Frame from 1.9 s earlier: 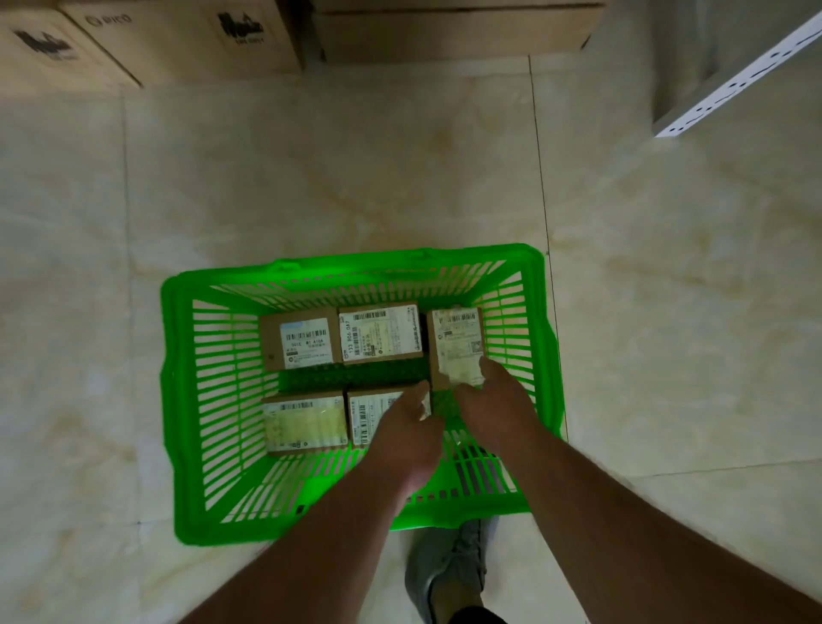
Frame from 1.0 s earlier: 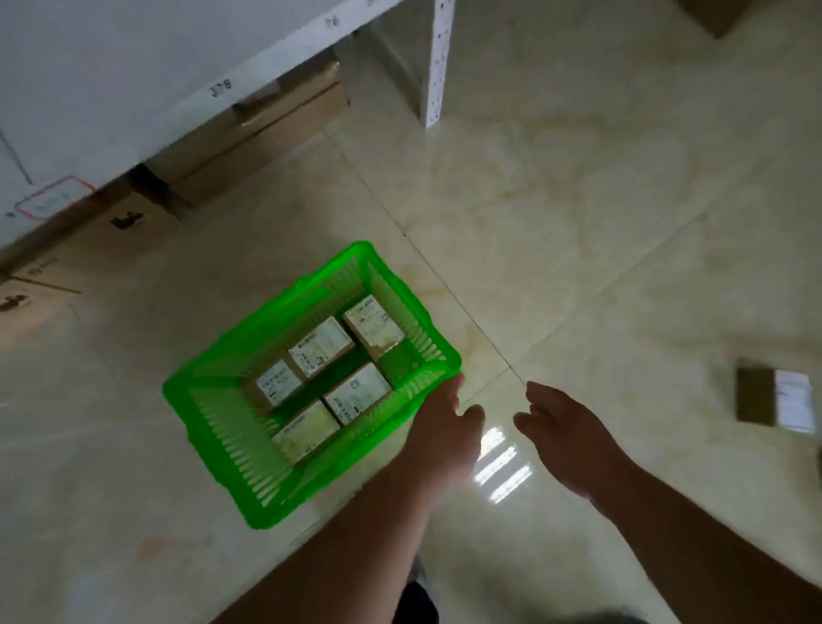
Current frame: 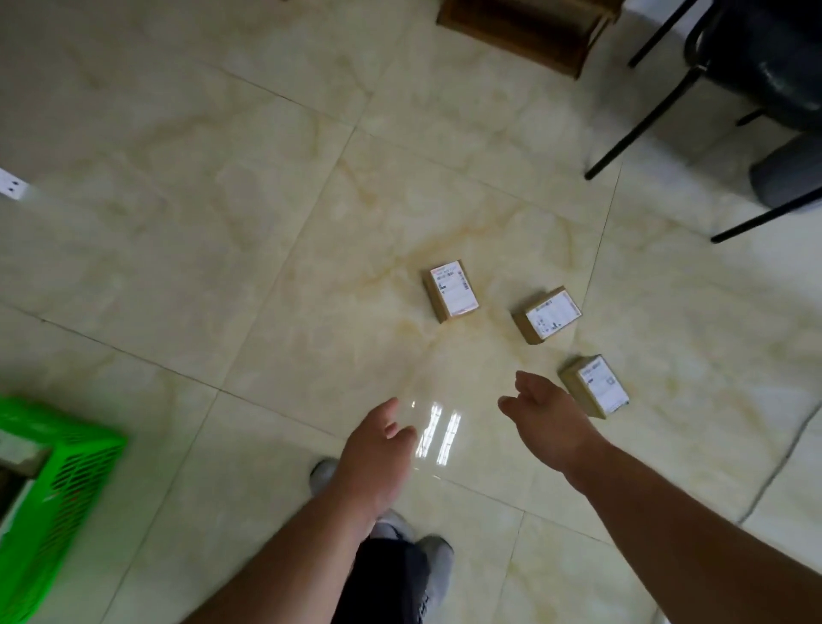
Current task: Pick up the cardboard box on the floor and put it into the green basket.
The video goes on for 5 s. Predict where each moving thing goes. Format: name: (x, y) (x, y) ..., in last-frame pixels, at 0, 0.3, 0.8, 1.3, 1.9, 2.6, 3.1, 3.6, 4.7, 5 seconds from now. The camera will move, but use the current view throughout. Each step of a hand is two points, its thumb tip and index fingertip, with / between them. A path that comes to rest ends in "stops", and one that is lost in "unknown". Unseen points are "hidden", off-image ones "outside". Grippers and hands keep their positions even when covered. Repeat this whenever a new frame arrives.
small cardboard box with white shipping label: (451, 291) (451, 291) (451, 291) (452, 290) (395, 290) (102, 429) outside outside outside outside
left hand: (408, 430)/(398, 398) (427, 366)/(415, 342) (450, 299)/(433, 295) (455, 301)/(455, 295) (402, 301)/(401, 290) (65, 487)/(66, 451) outside outside outside outside
right hand: (501, 399)/(515, 372) (505, 352)/(517, 337) (490, 297)/(495, 292) (473, 298)/(467, 297) (420, 287)/(411, 290) (108, 430)/(111, 421) outside outside outside outside

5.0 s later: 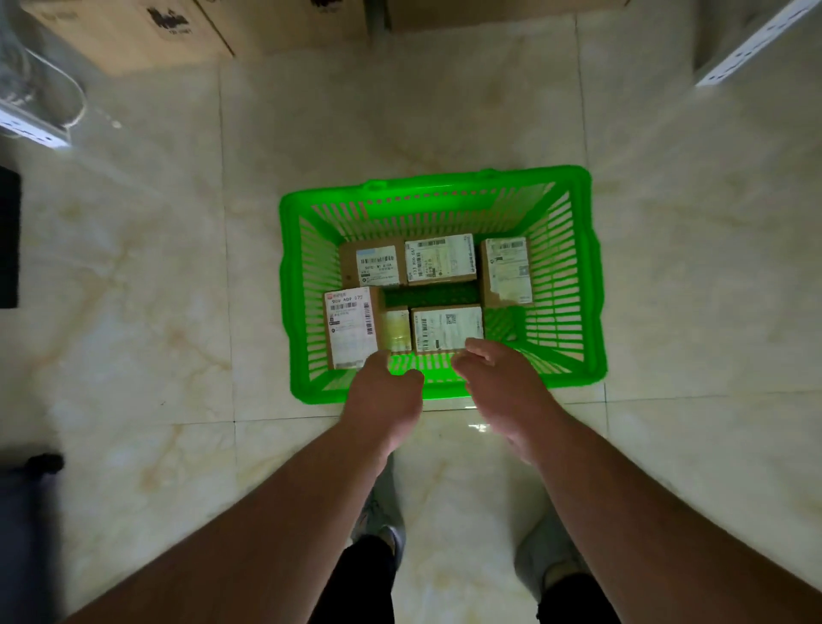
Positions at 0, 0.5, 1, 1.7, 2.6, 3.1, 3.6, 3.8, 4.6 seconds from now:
left hand: (413, 366)/(389, 342) (764, 490)/(697, 425) outside outside outside outside outside outside outside
right hand: (452, 360)/(461, 343) outside/(812, 492) outside outside outside outside outside outside outside

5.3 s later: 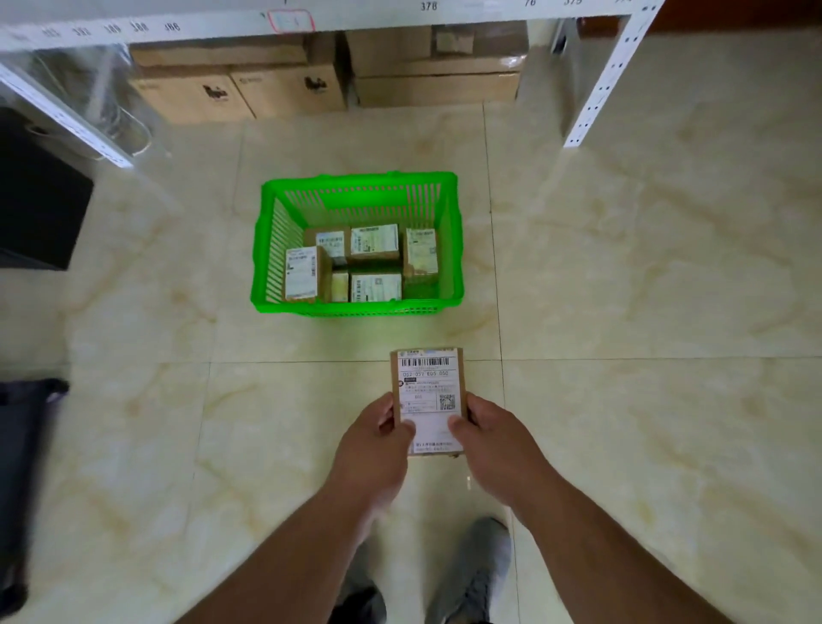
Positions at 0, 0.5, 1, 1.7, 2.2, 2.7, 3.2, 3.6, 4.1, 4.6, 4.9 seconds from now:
small cardboard box with QR code label: (429, 400) (356, 315) (342, 261) (351, 269) stops
left hand: (406, 429)/(426, 398) (320, 322)/(342, 300) (322, 256)/(332, 239) (337, 269)/(345, 257) (345, 258)/(346, 254) (411, 280)/(409, 270) (553, 480)/(544, 440) outside outside outside outside
right hand: (455, 415)/(436, 398) (359, 323)/(361, 314) (349, 261)/(346, 256) (353, 271)/(348, 266) (367, 259)/(373, 266) (419, 298)/(439, 307) (581, 539)/(581, 545) outside outside outside outside

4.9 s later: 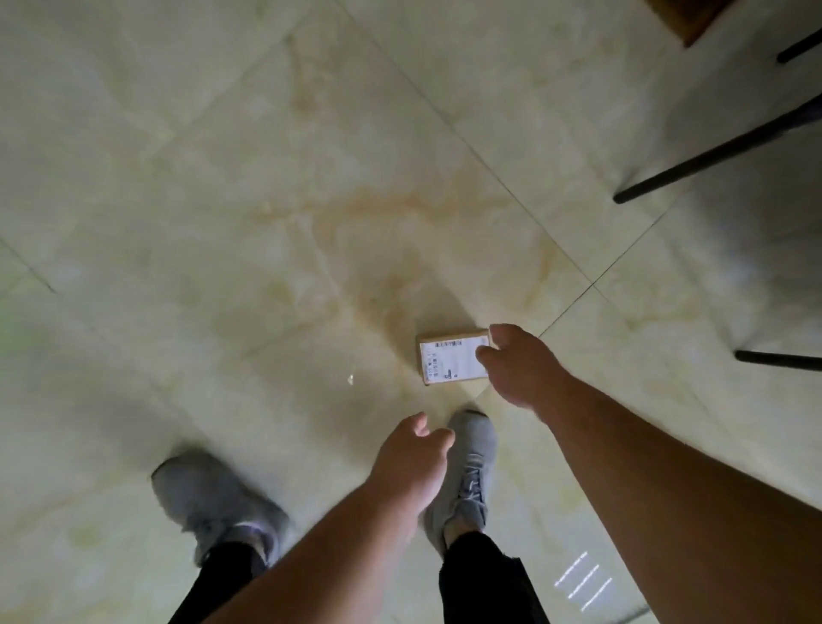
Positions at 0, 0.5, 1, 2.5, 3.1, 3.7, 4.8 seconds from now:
small cardboard box with white shipping label: (455, 358) (452, 355) (372, 379) outside outside outside outside
left hand: (454, 425)/(426, 409) (472, 381)/(466, 374) (368, 423)/(366, 392) outside outside outside outside
right hand: (485, 347)/(493, 328) (474, 346)/(462, 324) (402, 386)/(379, 374) outside outside outside outside

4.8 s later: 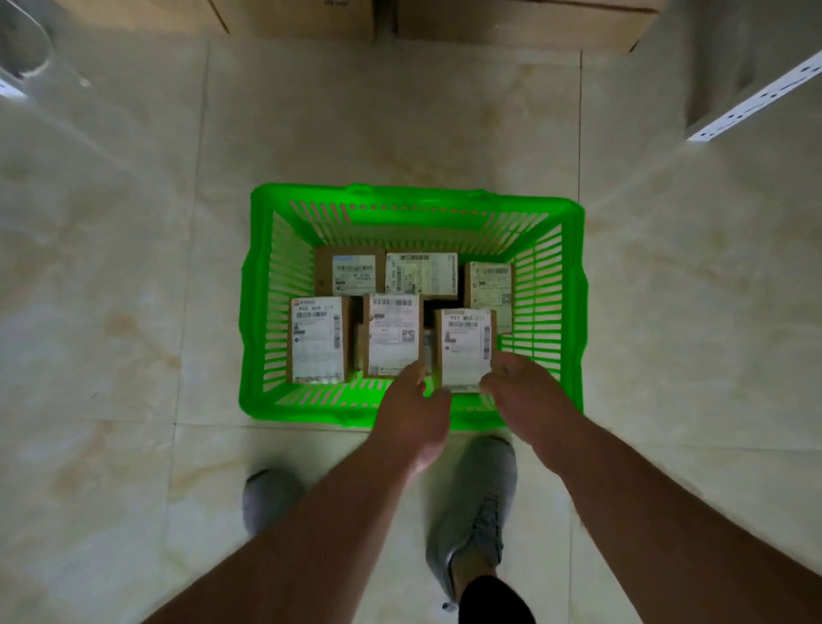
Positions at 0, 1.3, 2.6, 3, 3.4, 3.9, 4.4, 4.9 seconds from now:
small cardboard box with white shipping label: (320, 340) (317, 338) (327, 251) (327, 260) (330, 263) (339, 260) stops
small cardboard box with QR code label: (393, 335) (393, 335) (393, 335) (393, 335) (393, 335) (390, 334) (392, 335) (407, 299)
left hand: (444, 382)/(432, 355) (302, 361)/(306, 345) (326, 276)/(334, 255) (333, 281)/(336, 261) (336, 284)/(337, 263) (368, 338)/(370, 327) (377, 352)/(391, 339) (388, 314)/(405, 297)
right hand: (479, 382)/(466, 363) (350, 353)/(364, 336) (334, 238)/(334, 225) (330, 257)/(336, 236) (334, 252)/(325, 227) (409, 338)/(406, 337) (409, 344)/(405, 342) (430, 300)/(422, 297)

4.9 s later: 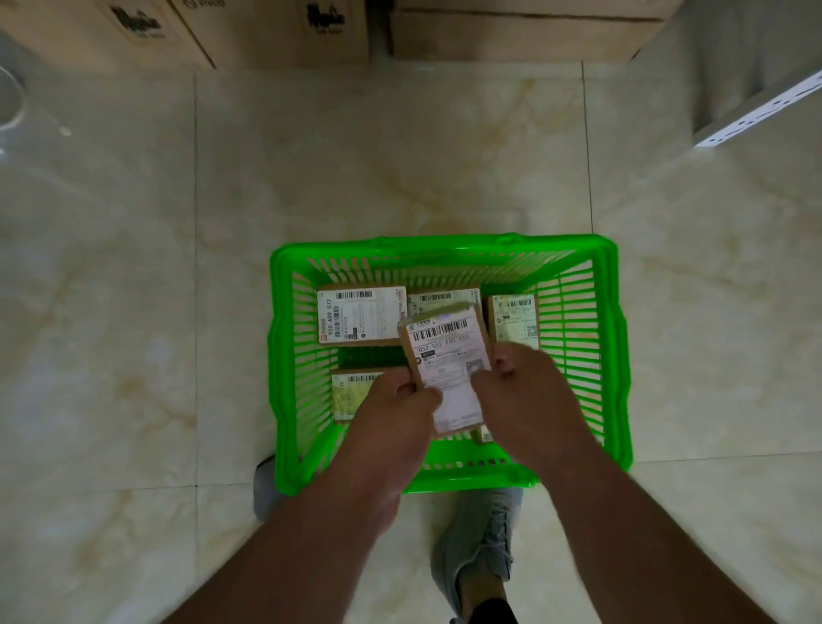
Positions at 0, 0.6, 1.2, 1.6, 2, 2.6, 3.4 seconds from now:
small cardboard box with QR code label: (450, 367) (442, 308) (456, 312) stops
small cardboard box with white shipping label: (484, 434) (484, 434) (484, 434) (484, 434) (502, 393) (521, 389) (556, 320)
left hand: (437, 392)/(454, 373) (469, 341)/(466, 318) (460, 385)/(465, 372) (464, 382)/(466, 370) (468, 369)/(470, 350) (516, 422)/(523, 394) (544, 361)/(548, 331)
right hand: (478, 371)/(465, 363) (460, 307)/(464, 291) (500, 341)/(499, 313) (520, 393)/(518, 377) (525, 398)/(527, 381) (537, 403)/(528, 390) (559, 341)/(556, 333)

